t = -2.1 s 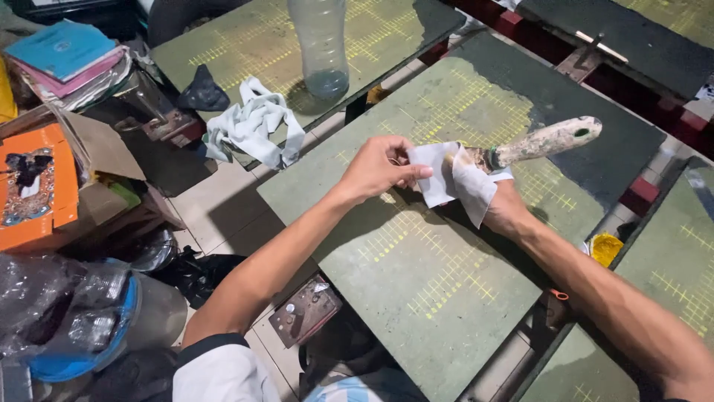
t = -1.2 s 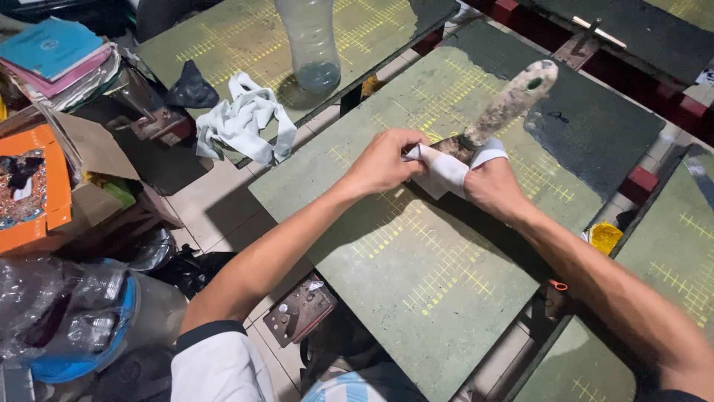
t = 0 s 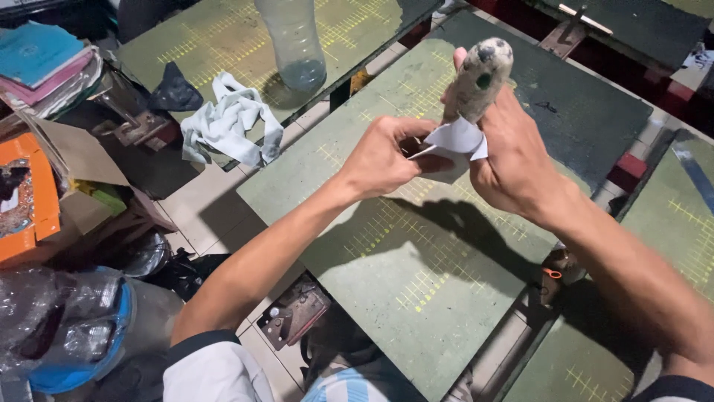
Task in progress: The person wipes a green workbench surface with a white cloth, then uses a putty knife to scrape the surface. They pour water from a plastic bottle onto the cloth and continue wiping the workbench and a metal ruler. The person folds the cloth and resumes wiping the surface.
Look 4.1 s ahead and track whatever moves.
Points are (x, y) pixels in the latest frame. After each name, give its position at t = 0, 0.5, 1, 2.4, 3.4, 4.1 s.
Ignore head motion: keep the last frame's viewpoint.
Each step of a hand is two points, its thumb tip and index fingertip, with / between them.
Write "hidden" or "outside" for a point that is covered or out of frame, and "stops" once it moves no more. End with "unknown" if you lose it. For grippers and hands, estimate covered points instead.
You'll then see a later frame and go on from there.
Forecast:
putty knife with paint-stained handle: (465, 109) (448, 98) (434, 108) (437, 144) (417, 106) (403, 93)
small white cloth: (455, 143) (449, 140) (442, 134) (432, 144) (411, 168) (411, 159)
left hand: (456, 167)/(463, 139) (444, 158)/(447, 145) (422, 173)/(446, 165) (438, 181)/(417, 182) (424, 166)/(425, 115) (406, 112)/(423, 116)
right hand: (463, 131)/(449, 81) (504, 39)/(427, 45) (451, 55)/(421, 92) (429, 125)/(417, 137) (453, 150)/(415, 153) (424, 165)/(412, 155)

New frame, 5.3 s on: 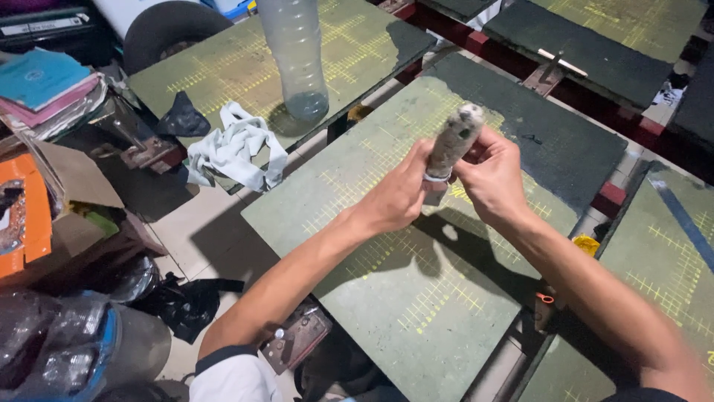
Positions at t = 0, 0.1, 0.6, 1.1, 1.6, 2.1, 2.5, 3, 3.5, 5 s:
putty knife with paint-stained handle: (444, 159) (447, 161) (450, 161) (449, 135) (459, 159) (449, 192) (449, 222) (442, 222) (442, 225) (454, 218)
small white cloth: (436, 186) (435, 184) (433, 166) (429, 141) (446, 156) (434, 174) (425, 185) (423, 181) (422, 184) (428, 179)
left hand: (434, 184)/(448, 151) (437, 179)/(450, 143) (463, 185)/(443, 101) (449, 159)/(441, 149) (443, 159)/(448, 156) (427, 157)/(432, 147) (415, 236)/(398, 170) (428, 242)/(401, 178) (428, 256)/(399, 178) (429, 257)/(400, 180)
right hand: (431, 149)/(442, 144) (436, 151)/(450, 140) (432, 188)/(428, 144) (422, 153)/(430, 137) (439, 153)/(450, 118) (450, 184)/(434, 163) (449, 201)/(430, 186) (424, 212)/(419, 181) (434, 207)/(421, 186) (441, 198)/(427, 180)

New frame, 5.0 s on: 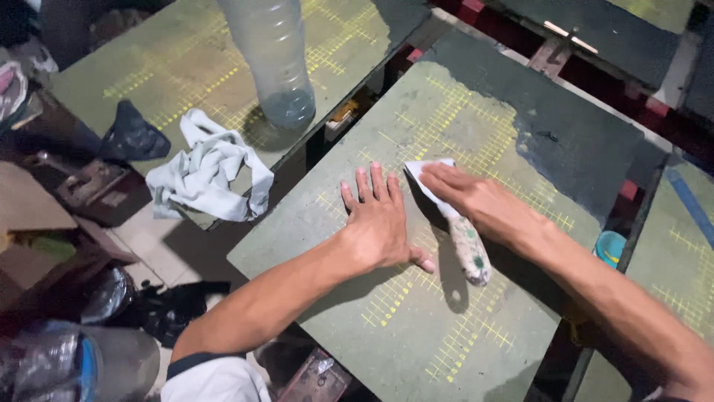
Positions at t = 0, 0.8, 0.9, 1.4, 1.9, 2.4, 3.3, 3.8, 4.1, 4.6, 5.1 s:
putty knife with paint-stained handle: (456, 222) (446, 204) (444, 211) (436, 190) (448, 203) (438, 195) (514, 133) (541, 146) (576, 138) (545, 151) (464, 218)
small white cloth: (425, 178) (422, 164) (422, 171) (415, 153) (423, 167) (419, 162) (465, 113) (470, 155) (509, 128) (494, 133) (442, 178)
left hand: (431, 268)/(392, 179) (434, 272)/(393, 183) (431, 271)/(393, 182) (436, 274)/(394, 182) (433, 271)/(393, 183) (431, 271)/(393, 185) (406, 220)/(375, 206) (454, 159)/(440, 149) (422, 155)/(435, 124) (390, 121)/(379, 88) (431, 208)/(415, 129)
right hand: (441, 200)/(422, 178) (438, 182)/(420, 167) (432, 192)/(418, 174) (425, 167)/(409, 150) (432, 186)/(418, 167) (428, 181)/(415, 161) (476, 119)/(463, 109) (483, 144)/(477, 142) (524, 121)/(519, 120) (496, 141)/(491, 124) (452, 196)/(437, 178)

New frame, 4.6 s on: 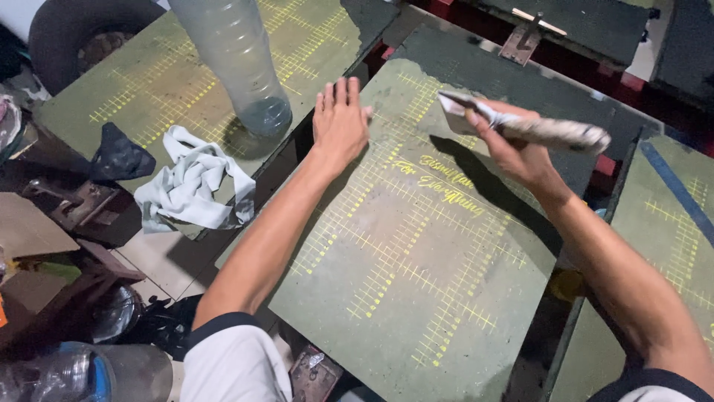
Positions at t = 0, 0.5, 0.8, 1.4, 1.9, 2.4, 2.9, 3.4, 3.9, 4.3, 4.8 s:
putty knife with paint-stained handle: (513, 125) (444, 198) (435, 196) (432, 196) (439, 186) (439, 181) (448, 183) (438, 161) (429, 168) (424, 174) (424, 179)
small white cloth: (463, 113) (419, 162) (417, 160) (416, 159) (422, 151) (423, 144) (424, 149) (413, 135) (412, 142) stops
left hand: (367, 111)/(353, 80) (411, 191)/(391, 117) (410, 197)/(389, 117) (411, 197)/(390, 116) (411, 194)/(390, 117) (412, 184)/(389, 115) stops
right hand: (466, 120)/(459, 104) (430, 178)/(415, 162) (422, 176)/(412, 159) (420, 177)/(410, 158) (429, 166)/(418, 150) (428, 161)/(418, 143) (432, 170)/(420, 146) (419, 148)/(400, 131) (417, 158)/(405, 141) (415, 158)/(400, 144) (415, 164)/(404, 148)

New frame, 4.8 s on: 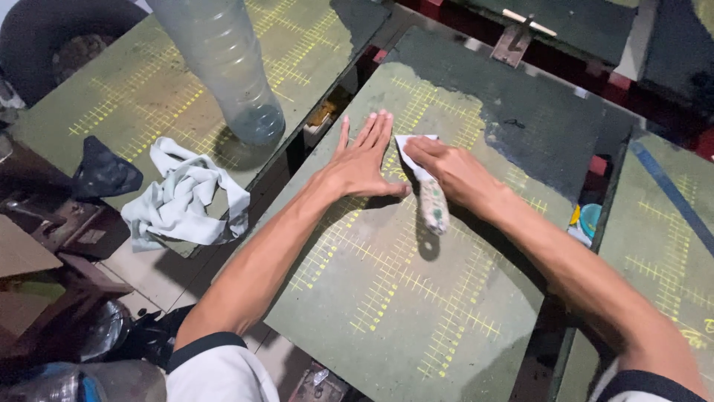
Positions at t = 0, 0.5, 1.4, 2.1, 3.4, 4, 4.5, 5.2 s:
putty knife with paint-stained handle: (427, 184) (429, 177) (437, 181) (444, 156) (503, 106) (515, 112) stops
small white cloth: (413, 152) (411, 146) (417, 148) (421, 132) (447, 124) (461, 116) stops
left hand: (413, 189)/(391, 116) (415, 187)/(390, 113) (419, 194)/(392, 114) (418, 192)/(390, 115) (389, 110)/(387, 108) (373, 99)/(386, 67) (391, 123)/(391, 123) (356, 89)/(361, 95)
right hand: (417, 169)/(406, 153) (419, 163)/(405, 147) (424, 165)/(411, 149) (432, 144)/(414, 134) (463, 109)/(458, 107) (478, 103)/(476, 99) (474, 103)/(470, 104) (473, 102)/(466, 104)

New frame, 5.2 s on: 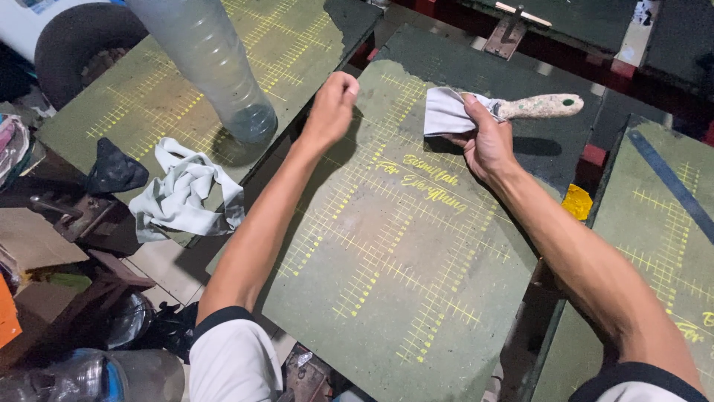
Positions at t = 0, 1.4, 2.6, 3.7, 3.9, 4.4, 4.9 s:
putty knife with paint-stained handle: (507, 109) (549, 213) (562, 168) (479, 105) (524, 97) (634, 119) (630, 129)
small white cloth: (450, 112) (503, 174) (496, 186) (418, 116) (457, 106) (555, 122) (554, 130)
clear plastic water bottle: (201, 50) (201, 50) (201, 50) (307, 31) (382, 29) (432, 79) (428, 96)
left hand: (349, 90)/(354, 96) (308, 110)/(325, 110) (459, 184)/(458, 174) (333, 123)/(276, 78) (347, 137)/(311, 78) (351, 116)/(369, 55) (367, 126)/(384, 59)
right hand: (465, 98)/(460, 101) (514, 210)/(508, 163) (517, 163)/(511, 158) (435, 96)/(432, 98) (479, 87)/(473, 88) (583, 103)/(575, 102) (579, 113)/(565, 118)

